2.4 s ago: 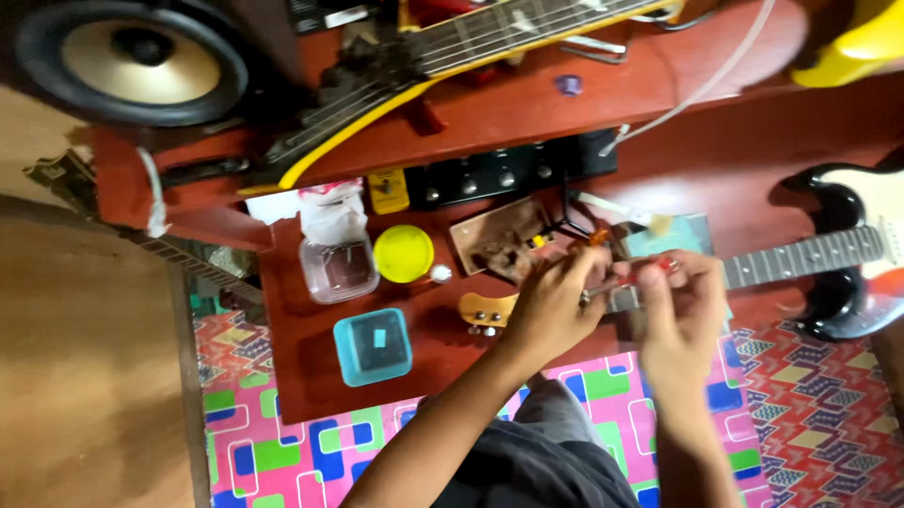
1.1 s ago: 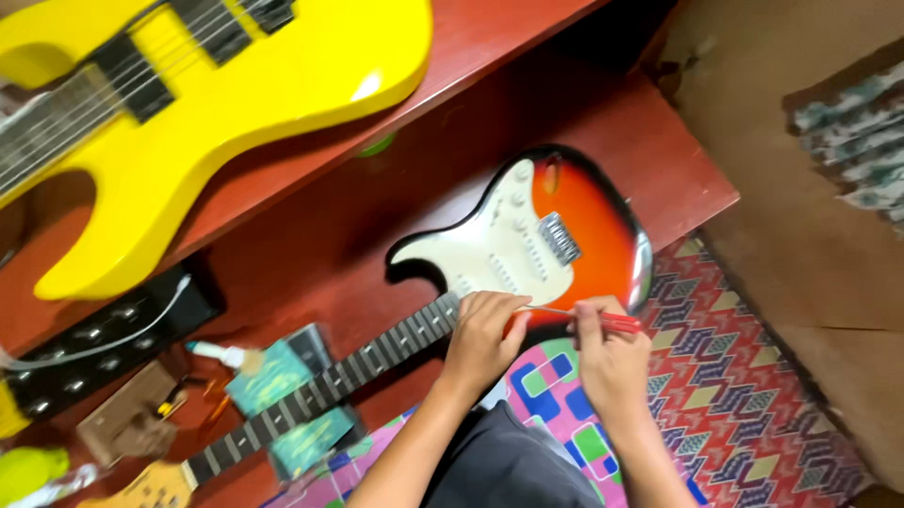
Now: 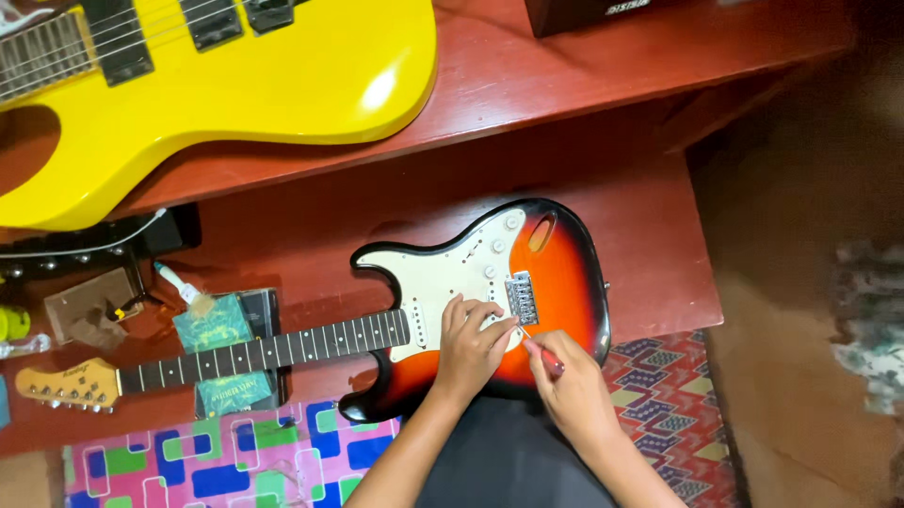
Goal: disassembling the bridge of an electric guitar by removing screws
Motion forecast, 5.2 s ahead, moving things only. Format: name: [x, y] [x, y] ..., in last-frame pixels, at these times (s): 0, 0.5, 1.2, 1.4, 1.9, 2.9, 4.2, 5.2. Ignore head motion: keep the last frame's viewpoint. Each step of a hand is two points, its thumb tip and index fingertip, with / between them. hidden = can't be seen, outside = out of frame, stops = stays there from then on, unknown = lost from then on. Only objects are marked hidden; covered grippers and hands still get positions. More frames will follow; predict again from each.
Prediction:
red-handled screwdriver: [542, 354] [545, 334] [549, 327] [544, 321] [550, 318] [527, 318] [531, 320] [527, 309]
left hand: [511, 323]/[515, 319] [513, 322]/[515, 319] [504, 321]/[510, 319] [498, 323]/[511, 318] [536, 336]/[556, 330] [545, 321]/[530, 313] [552, 328]/[551, 311] [538, 321]/[537, 304]
right hand: [529, 345]/[532, 348] [526, 328]/[528, 330] [530, 320]/[535, 330] [525, 322]/[530, 328] [540, 334]/[524, 306] [535, 321]/[524, 307] [528, 318]/[528, 293] [533, 319]/[526, 281]

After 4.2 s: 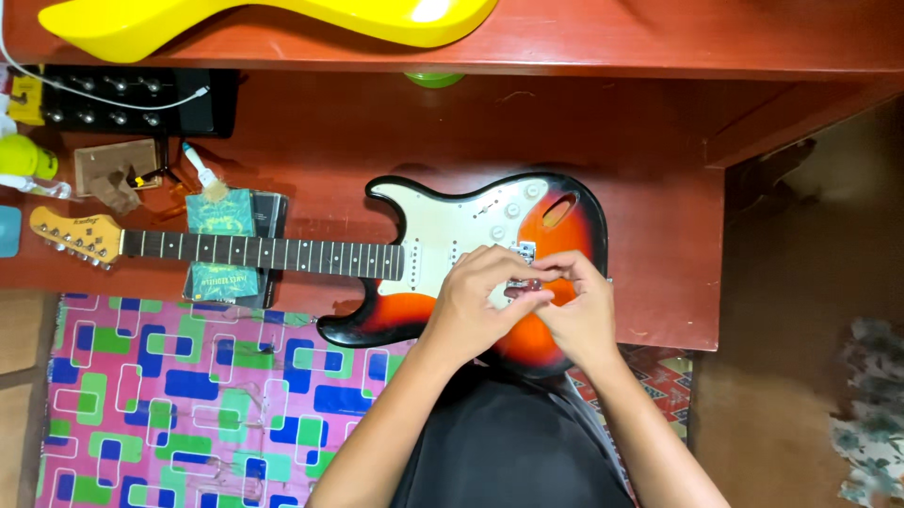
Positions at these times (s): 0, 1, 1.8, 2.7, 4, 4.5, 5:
left hand: [545, 293]/[549, 275] [534, 283]/[538, 265] [537, 288]/[535, 253] [539, 287]/[545, 269] [547, 288]/[544, 273] [545, 292]/[523, 276] [554, 296]/[554, 263]
right hand: [525, 288]/[532, 262] [530, 289]/[533, 249] [526, 293]/[524, 274] [530, 289]/[534, 263] [518, 294]/[523, 272] [515, 299]/[521, 277] [524, 289]/[528, 273]

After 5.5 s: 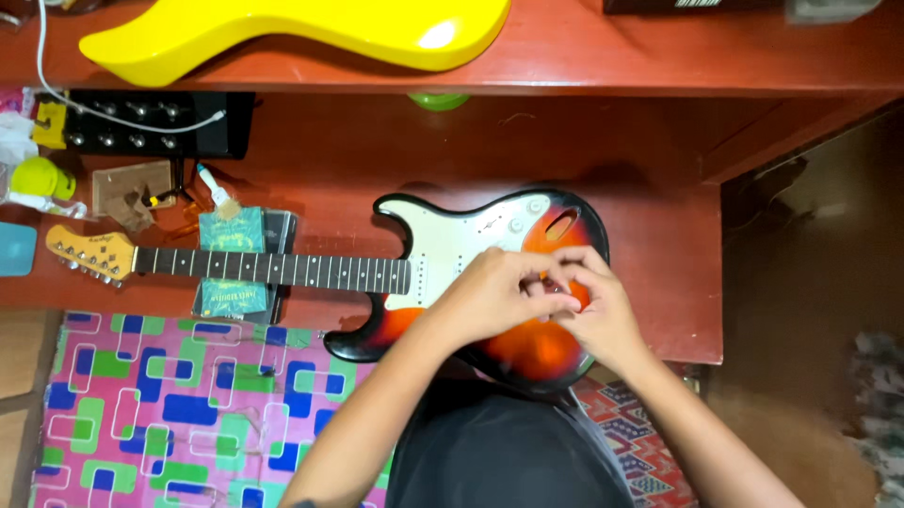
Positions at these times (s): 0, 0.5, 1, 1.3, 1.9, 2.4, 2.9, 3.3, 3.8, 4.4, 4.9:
red-handled screwdriver: [551, 288] [558, 287] [540, 293] [538, 295] [543, 286] [537, 296] [537, 293] [535, 287] [549, 285] [558, 277] [385, 306]
small metal bridge screw: hidden hidden hidden hidden hidden hidden hidden hidden hidden [510, 300] [361, 341]
left hand: [564, 303]/[566, 291] [578, 304]/[578, 291] [554, 311]/[553, 282] [542, 303]/[550, 276] [547, 304]/[561, 277] [547, 308]/[547, 288] [553, 314]/[549, 283] [530, 309]/[526, 288] [508, 309]/[514, 305] [503, 305]/[503, 302] [363, 345]/[366, 338]
right hand: [540, 308]/[549, 292] [547, 303]/[556, 277] [536, 309]/[532, 295] [539, 309]/[536, 287] [544, 308]/[537, 283] [536, 315]/[537, 279] [542, 310]/[540, 292] [531, 300]/[528, 280] [535, 286]/[532, 268] [560, 273]/[574, 240] [403, 287]/[400, 275]

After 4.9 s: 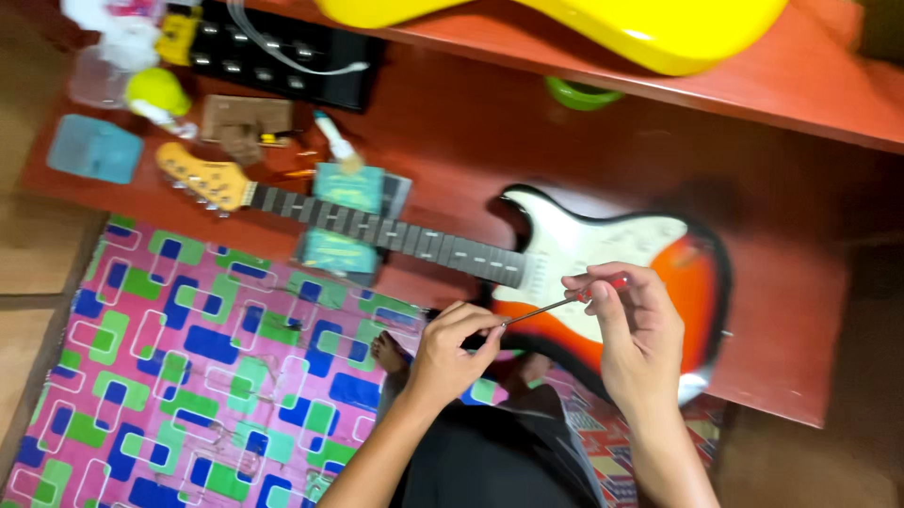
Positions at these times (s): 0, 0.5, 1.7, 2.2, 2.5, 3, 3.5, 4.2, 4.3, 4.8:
red-handled screwdriver: [569, 299] [183, 287] [131, 206] [120, 222] [130, 226] stops
small metal bridge screw: [501, 325] [161, 300] hidden hidden hidden hidden hidden hidden hidden hidden
left hand: [501, 329]/[509, 323] [160, 301]/[164, 296] [42, 88]/[47, 86] [101, 98]/[107, 103] [95, 105]/[104, 108] [103, 109]/[108, 112] [95, 108]/[102, 108] [92, 109]/[100, 110] [90, 108]/[98, 109] [97, 126]/[105, 117]
right hand: [599, 284]/[591, 270] [199, 273]/[201, 263] [95, 198]/[104, 172] [98, 195]/[107, 190] [106, 199]/[119, 192] [108, 195]/[120, 190] [109, 202]/[116, 194] stops

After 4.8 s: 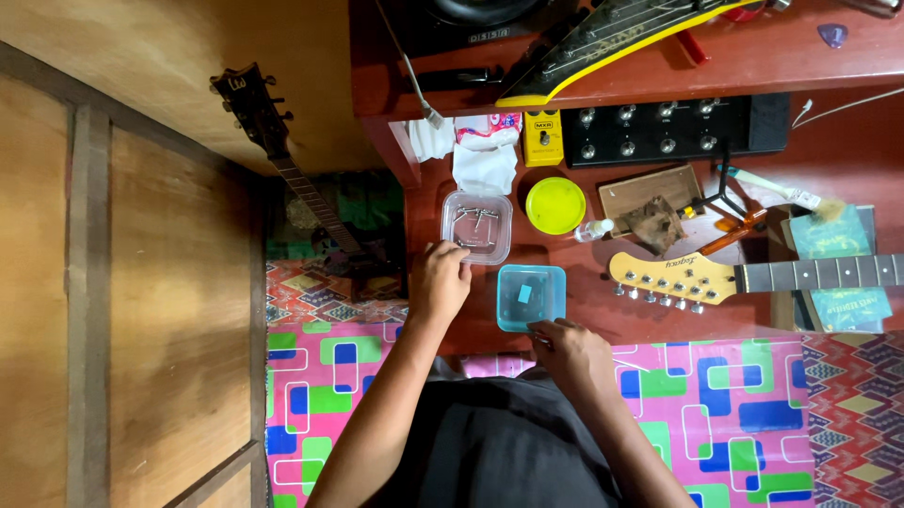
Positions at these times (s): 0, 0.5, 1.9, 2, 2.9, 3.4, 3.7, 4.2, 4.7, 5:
red-handled screwdriver: [593, 356] [591, 354] [544, 260] [551, 266] outside outside outside outside outside outside
clear plastic container with screws: [477, 227] [479, 226] [483, 307] [484, 297] [465, 293] stops
blue plastic container: [531, 298] [530, 299] [487, 223] stops
left hand: [463, 266]/[468, 254] [478, 267]/[472, 254] [491, 345]/[478, 329] [493, 337]/[479, 323] outside outside outside outside outside outside
right hand: [534, 344]/[534, 335] [535, 345]/[534, 336] [504, 262]/[501, 255] [506, 268]/[505, 255] outside outside outside outside outside outside

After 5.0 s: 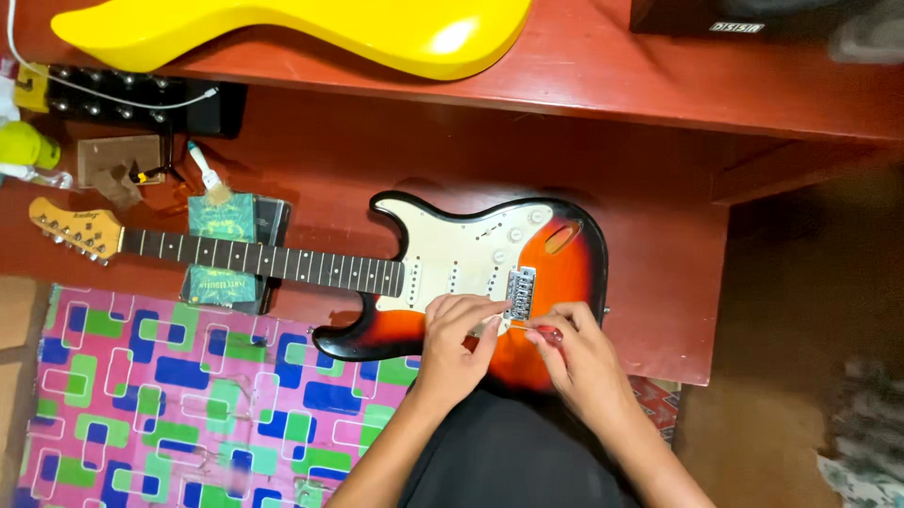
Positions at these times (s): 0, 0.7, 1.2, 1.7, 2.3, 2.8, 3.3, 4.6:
red-handled screwdriver: [540, 332] [547, 353] [568, 308] [536, 298] [534, 285] [544, 284] [522, 271] [535, 269]
left hand: [494, 318]/[507, 309] [376, 288]/[397, 267] [460, 308]/[463, 296] [501, 286]/[503, 280] [499, 279]/[505, 278] [516, 287]/[540, 288] [545, 276]/[521, 263] [547, 281]/[552, 263]
right hand: [537, 334]/[535, 325] [528, 355]/[527, 337] [571, 301]/[564, 304] [540, 290]/[534, 292] [529, 279]/[528, 280] [523, 289]/[523, 286] [523, 276]/[524, 263] [529, 279]/[529, 255]

